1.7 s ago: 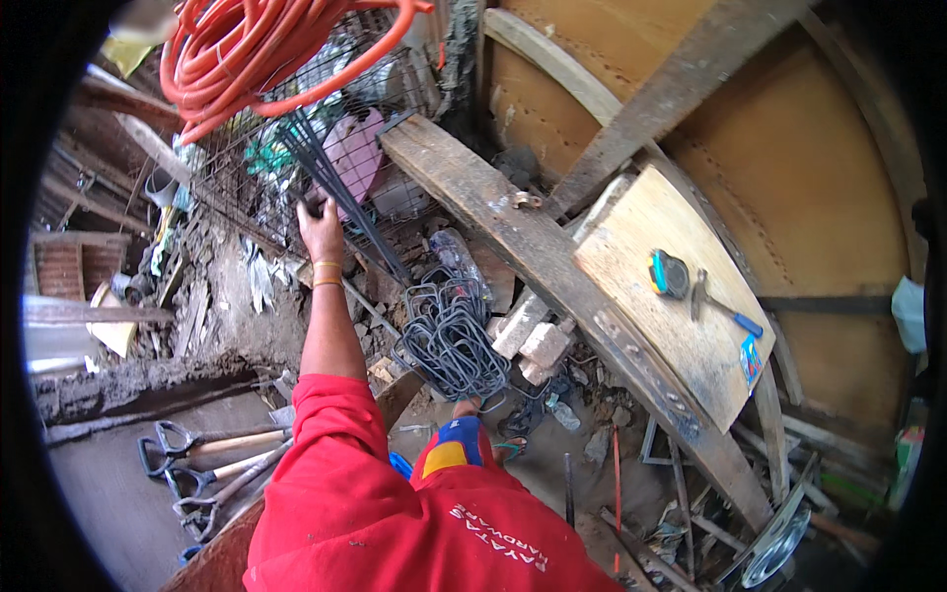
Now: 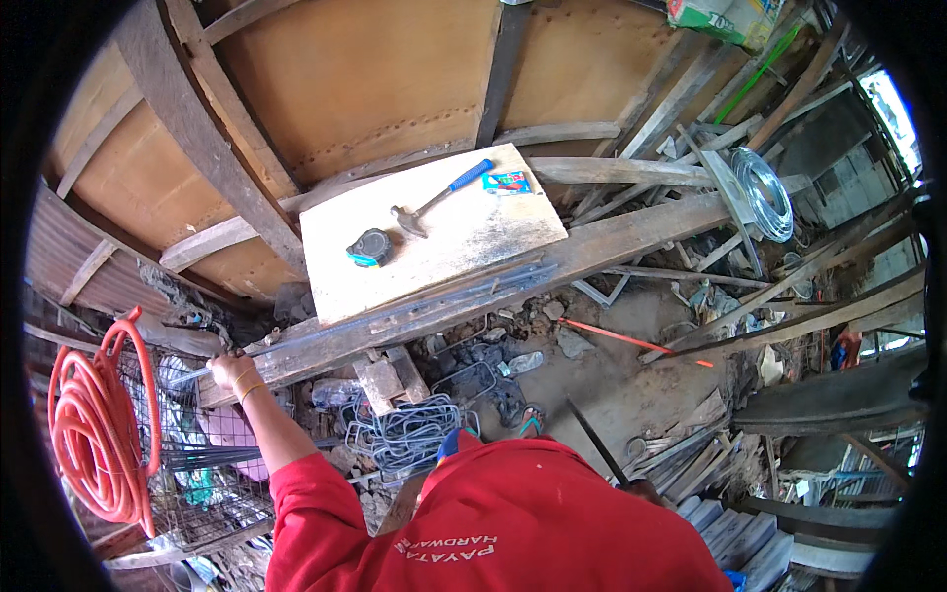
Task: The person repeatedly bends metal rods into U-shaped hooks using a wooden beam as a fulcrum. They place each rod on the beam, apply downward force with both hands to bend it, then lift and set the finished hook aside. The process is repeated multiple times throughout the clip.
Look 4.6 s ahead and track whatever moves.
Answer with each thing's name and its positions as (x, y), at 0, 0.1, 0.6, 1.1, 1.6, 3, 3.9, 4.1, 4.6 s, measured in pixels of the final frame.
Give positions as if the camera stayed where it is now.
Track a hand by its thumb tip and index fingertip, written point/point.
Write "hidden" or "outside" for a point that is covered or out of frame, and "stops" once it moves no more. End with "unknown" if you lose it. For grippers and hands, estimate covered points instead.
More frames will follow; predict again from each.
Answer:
thin steel rebar rod: (363, 315) (361, 316) (366, 310) (366, 312) (378, 307) (418, 300) (413, 308) (420, 297) (420, 297)
metal bending pipe lever: (596, 441) (595, 440) (590, 414) (584, 423) (611, 385) (613, 267) (592, 260) (586, 271) (587, 272)
left hand: (209, 352)/(214, 349) (212, 349)/(217, 347) (215, 345)/(221, 344) (244, 348)/(241, 351) (276, 337)/(275, 334) (341, 333)/(342, 321) (341, 342)/(339, 329) (364, 342)/(351, 329) (663, 292)/(665, 272)
right hand: (616, 486)/(624, 500) (616, 485)/(623, 498) (613, 468)/(621, 479) (606, 476)/(615, 484) (625, 460)/(637, 468) (677, 274)/(683, 269) (653, 250)/(664, 242) (651, 268)/(659, 259) (656, 284)/(659, 280)

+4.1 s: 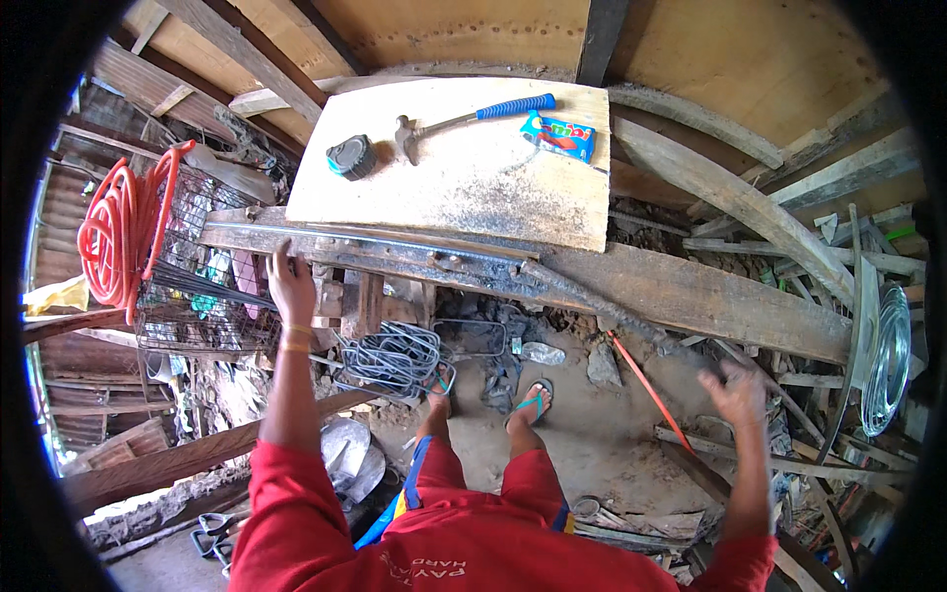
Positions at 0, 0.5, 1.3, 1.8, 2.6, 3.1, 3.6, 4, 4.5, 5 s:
thin steel rebar rod: (373, 241) (373, 241) (373, 241) (373, 241) (373, 241) (351, 233) (372, 223) (270, 117) (157, 260) (172, 307)
metal bending pipe lever: (621, 317) (617, 320) (548, 376) (541, 390) (506, 378) (526, 436) (553, 487) (531, 473) (538, 447) (556, 430)
left hand: (304, 257)/(296, 239) (687, 419)/(710, 395) (532, 503)/(537, 499) (540, 487)/(548, 478) (436, 469)/(430, 469) (301, 255)/(293, 234) (313, 230)/(312, 214) (203, 190)/(199, 187) (69, 226)/(75, 205) (68, 278)/(69, 260)
right hand: (702, 372)/(723, 366) (697, 393)/(706, 389) (517, 499)/(540, 497) (520, 517)/(525, 523) (385, 470)/(391, 468) (456, 535)/(457, 539) (461, 556)/(462, 563) (478, 543)/(488, 549) (574, 521)/(598, 527) (610, 494)/(635, 492)

